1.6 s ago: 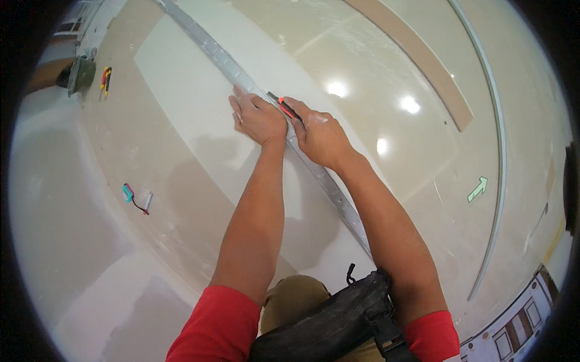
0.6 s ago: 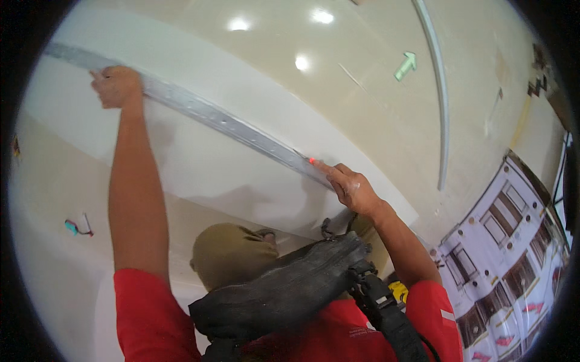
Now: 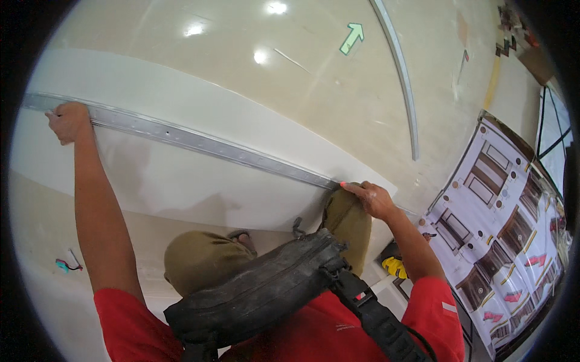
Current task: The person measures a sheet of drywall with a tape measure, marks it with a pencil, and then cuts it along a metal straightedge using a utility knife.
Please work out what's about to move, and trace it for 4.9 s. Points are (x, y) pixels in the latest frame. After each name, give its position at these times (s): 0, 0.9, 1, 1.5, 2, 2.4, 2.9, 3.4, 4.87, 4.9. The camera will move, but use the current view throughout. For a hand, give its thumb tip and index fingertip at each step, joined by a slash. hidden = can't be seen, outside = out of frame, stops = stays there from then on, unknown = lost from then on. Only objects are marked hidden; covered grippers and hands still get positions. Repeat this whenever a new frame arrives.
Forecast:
red and black utility knife: (343, 185) (326, 153) (320, 154) (312, 146) (350, 165) (359, 179) (358, 183) (351, 181) (361, 181) (361, 181)
left hand: (56, 109)/(49, 112) (76, 92)/(64, 97) (94, 112)/(81, 115) (199, 233)/(198, 225) (232, 231)/(219, 230) (264, 141)/(226, 137) (235, 153)/(207, 156) (216, 146)/(193, 149) stops
right hand: (362, 194)/(345, 181) (307, 166)/(325, 167) (301, 168)/(318, 167) (299, 161)/(311, 156) (338, 175)/(345, 173) (350, 187)/(354, 190) (349, 191)/(353, 195) (345, 188)/(349, 188) (353, 191)/(358, 192) (353, 191)/(358, 192)

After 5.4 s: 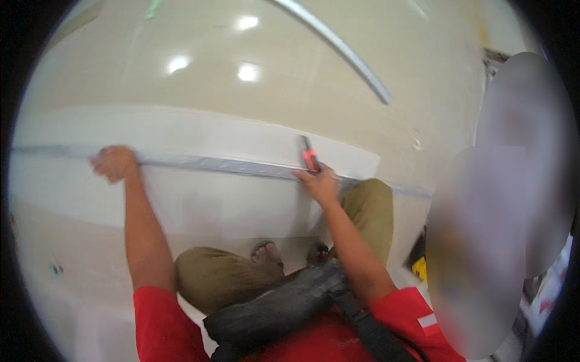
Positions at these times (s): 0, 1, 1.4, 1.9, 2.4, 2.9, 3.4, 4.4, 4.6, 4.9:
red and black utility knife: (310, 157) (168, 136) (166, 141) (191, 146) (265, 163) (335, 180) (334, 171) (265, 160) (308, 172) (362, 184)
left hand: (106, 147)/(93, 155) (129, 143)/(117, 149) (128, 141)/(116, 147) (128, 142)/(116, 148) (125, 143)/(113, 149) (123, 143)/(113, 148) (124, 143)/(113, 150) (125, 143)/(114, 148) stops
right hand: (296, 170)/(314, 171) (181, 141)/(168, 129) (180, 145)/(162, 133) (227, 154)/(197, 142) (300, 174)/(268, 160) (361, 193)/(339, 177) (343, 180)/(335, 166) (271, 161)/(265, 154) (314, 174)/(307, 165) (368, 184)/(363, 179)

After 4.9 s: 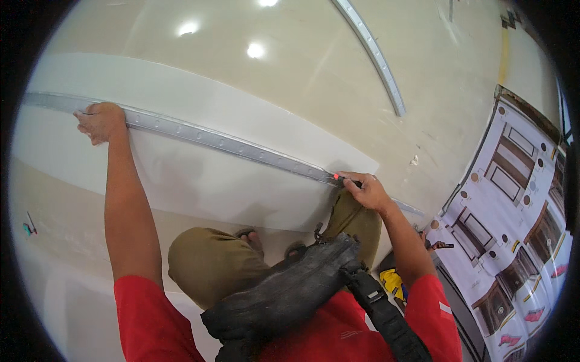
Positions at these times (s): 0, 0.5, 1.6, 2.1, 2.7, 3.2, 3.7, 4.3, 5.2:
red and black utility knife: (341, 178) (342, 163) (328, 162) (354, 176) (340, 179) (308, 166) (326, 173) (365, 189) (316, 167)
left hand: (87, 108)/(77, 113) (86, 110)/(75, 115) (184, 121)/(155, 138) (196, 115)/(160, 135) (189, 113)/(156, 135) stops
right hand: (348, 180)/(343, 172) (320, 175)/(336, 177) (311, 170)/(327, 174) (339, 183)/(349, 187) (337, 183)/(339, 179) (313, 167)/(312, 166) (329, 176)/(330, 173) (367, 191)/(367, 189) (321, 169)/(322, 168)

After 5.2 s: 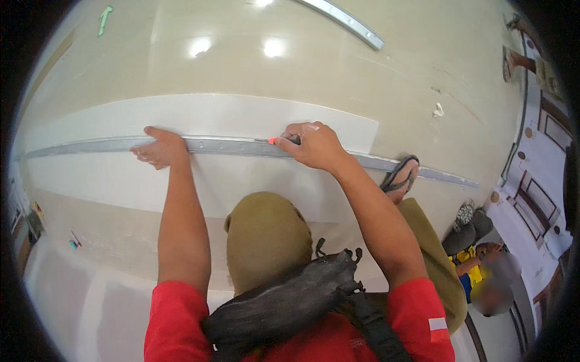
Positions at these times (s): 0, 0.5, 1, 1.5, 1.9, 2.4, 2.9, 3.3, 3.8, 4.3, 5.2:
red and black utility knife: (277, 141) (394, 161) (483, 167) (379, 130) (346, 134) (355, 129) (369, 133) (358, 151) stops
left hand: (147, 128)/(134, 151) (146, 129)/(134, 151) (151, 122)/(136, 147) (154, 135)/(143, 134) (161, 205)/(169, 211) (170, 124)/(158, 122) (103, 155)/(106, 146) (159, 108)/(158, 100) (136, 135)/(137, 125) (145, 129)/(145, 121) (144, 128)/(143, 121)
right hand: (278, 141)/(291, 141) (392, 162)/(403, 162) (478, 177)/(485, 177) (381, 138)/(384, 131) (343, 151)/(353, 132) (349, 147)/(359, 126) (379, 148)/(377, 143) (366, 163)/(366, 153) (370, 161)/(365, 148) (374, 163)/(368, 151) (365, 160)/(367, 150)

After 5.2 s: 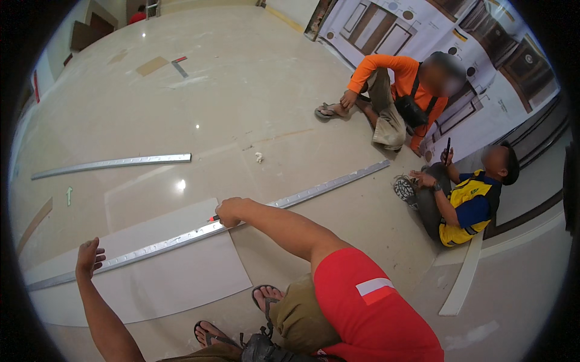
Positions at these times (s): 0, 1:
red and black utility knife: (214, 219) (229, 221)
right hand: (225, 222)/(227, 218) (245, 231)/(237, 214)

